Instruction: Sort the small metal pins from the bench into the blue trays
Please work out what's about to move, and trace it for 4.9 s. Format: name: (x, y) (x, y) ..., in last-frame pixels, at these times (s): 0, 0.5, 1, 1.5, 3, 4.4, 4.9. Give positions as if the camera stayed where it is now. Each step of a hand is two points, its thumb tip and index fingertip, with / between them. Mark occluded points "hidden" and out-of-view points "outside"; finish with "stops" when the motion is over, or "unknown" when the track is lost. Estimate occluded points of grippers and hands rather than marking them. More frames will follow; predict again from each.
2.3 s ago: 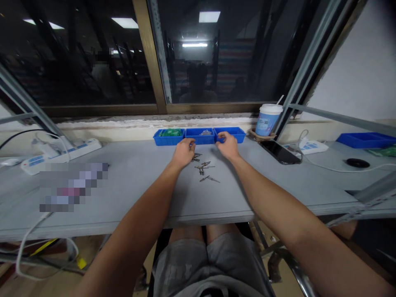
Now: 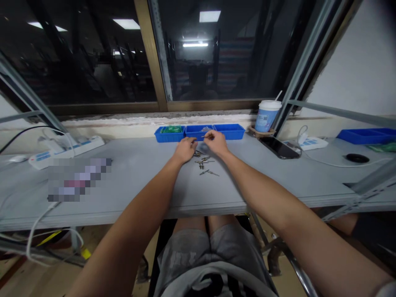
left hand: (196, 143)/(197, 141) (189, 147)/(195, 144) (197, 150)/(199, 151) (196, 146)/(198, 149) (192, 145)/(196, 144) (203, 145)/(205, 141) (201, 142)/(201, 146)
right hand: (205, 139)/(205, 138) (221, 141)/(223, 127) (204, 150)/(202, 151) (206, 150)/(203, 152) (221, 141)/(223, 126) (202, 138)/(205, 147) (201, 136)/(205, 146)

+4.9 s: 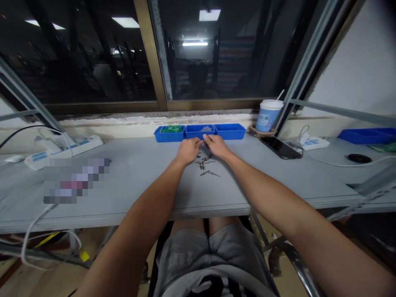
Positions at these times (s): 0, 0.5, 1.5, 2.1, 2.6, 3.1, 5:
small metal pin: hidden hidden hidden (202, 153) (200, 153) (202, 142) hidden
left hand: (201, 142)/(202, 147) (198, 140)/(199, 145) (190, 143)/(194, 141) (194, 146)/(196, 147) (191, 150)/(197, 149) (199, 144)/(201, 140) unknown
right hand: (201, 136)/(206, 147) (200, 138)/(205, 143) (223, 140)/(227, 127) (202, 153)/(203, 153) (203, 153)/(200, 155) (205, 138)/(205, 147) (219, 139)/(224, 129)

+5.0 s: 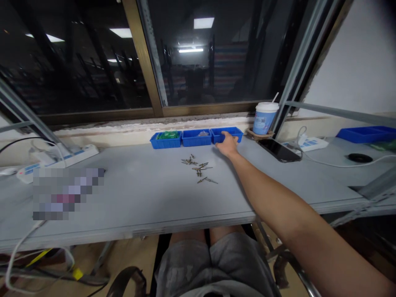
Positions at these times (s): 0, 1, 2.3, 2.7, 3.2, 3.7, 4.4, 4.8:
small metal pin: hidden hidden (199, 154) (199, 149) (199, 147) (216, 139) hidden hidden
right hand: (217, 144)/(221, 133) (216, 146)/(222, 131) (203, 156)/(198, 157) (200, 148)/(200, 154) (199, 142)/(200, 149) (216, 142)/(215, 136) (214, 147)/(211, 140) (206, 166)/(205, 165)

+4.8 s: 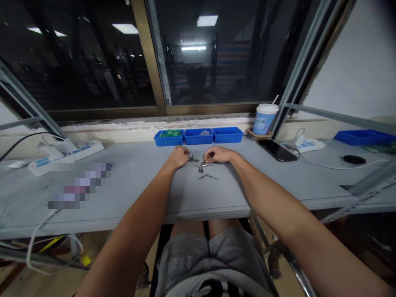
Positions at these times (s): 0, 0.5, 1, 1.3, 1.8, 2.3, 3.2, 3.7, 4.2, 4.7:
small metal pin: (204, 162) (203, 152) (200, 146) (204, 144) hidden hidden hidden hidden hidden hidden
small metal pin: hidden hidden hidden hidden (204, 162) (204, 162) (200, 146) hidden hidden hidden
left hand: (184, 155)/(190, 154) (193, 154)/(195, 149) (198, 149)/(199, 150) (193, 145)/(195, 145) (187, 148)/(191, 147) (189, 150)/(193, 149) (198, 147)/(198, 152) (186, 148)/(190, 147) (187, 152)/(191, 149) (188, 151)/(193, 149)
right hand: (207, 164)/(206, 163) (205, 152)/(205, 153) (202, 145)/(203, 145) (203, 147)/(202, 144) (220, 146)/(219, 130) (207, 163)/(206, 163) (201, 147)/(202, 146) (218, 143)/(218, 132) (207, 153)/(205, 151) (205, 165)/(206, 164)

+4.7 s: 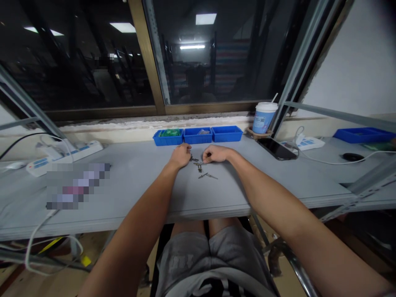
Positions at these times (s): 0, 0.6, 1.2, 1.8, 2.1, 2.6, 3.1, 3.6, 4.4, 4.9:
small metal pin: (205, 162) (201, 143) (199, 143) hidden hidden hidden hidden hidden hidden hidden
small metal pin: hidden hidden hidden (202, 163) (202, 163) (202, 160) (200, 146) (198, 145) hidden hidden
left hand: (188, 150)/(192, 148) (200, 149)/(202, 144) (195, 144)/(197, 147) (185, 146)/(189, 143) (185, 154)/(191, 150) (190, 153)/(195, 152) (198, 153)/(200, 147) (196, 145)/(196, 150) (186, 149)/(190, 147) (187, 155)/(193, 154)
right hand: (204, 164)/(206, 164) (201, 143)/(200, 145) (198, 143)/(201, 144) (221, 145)/(221, 131) (218, 144)/(215, 133) (203, 160)/(201, 163) (202, 148)/(202, 150) (198, 144)/(200, 145) (220, 145)/(219, 131) (200, 155)/(194, 157)

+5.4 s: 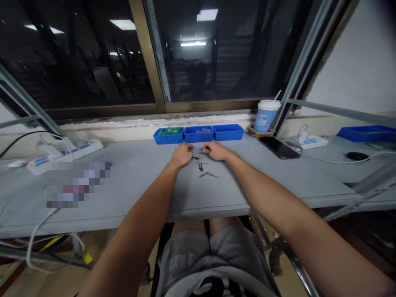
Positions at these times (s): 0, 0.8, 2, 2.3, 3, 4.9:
small metal pin: (201, 153) (199, 144) hidden hidden hidden hidden
left hand: (189, 152)/(195, 149) (198, 144)/(198, 151) (192, 159)/(197, 155) (194, 156)/(200, 154) (193, 156)/(199, 154) (192, 153)/(194, 154)
right hand: (202, 152)/(204, 154) (198, 142)/(202, 149) (219, 145)/(220, 127) (209, 151)/(202, 145) (207, 155)/(205, 158) (219, 142)/(221, 127)

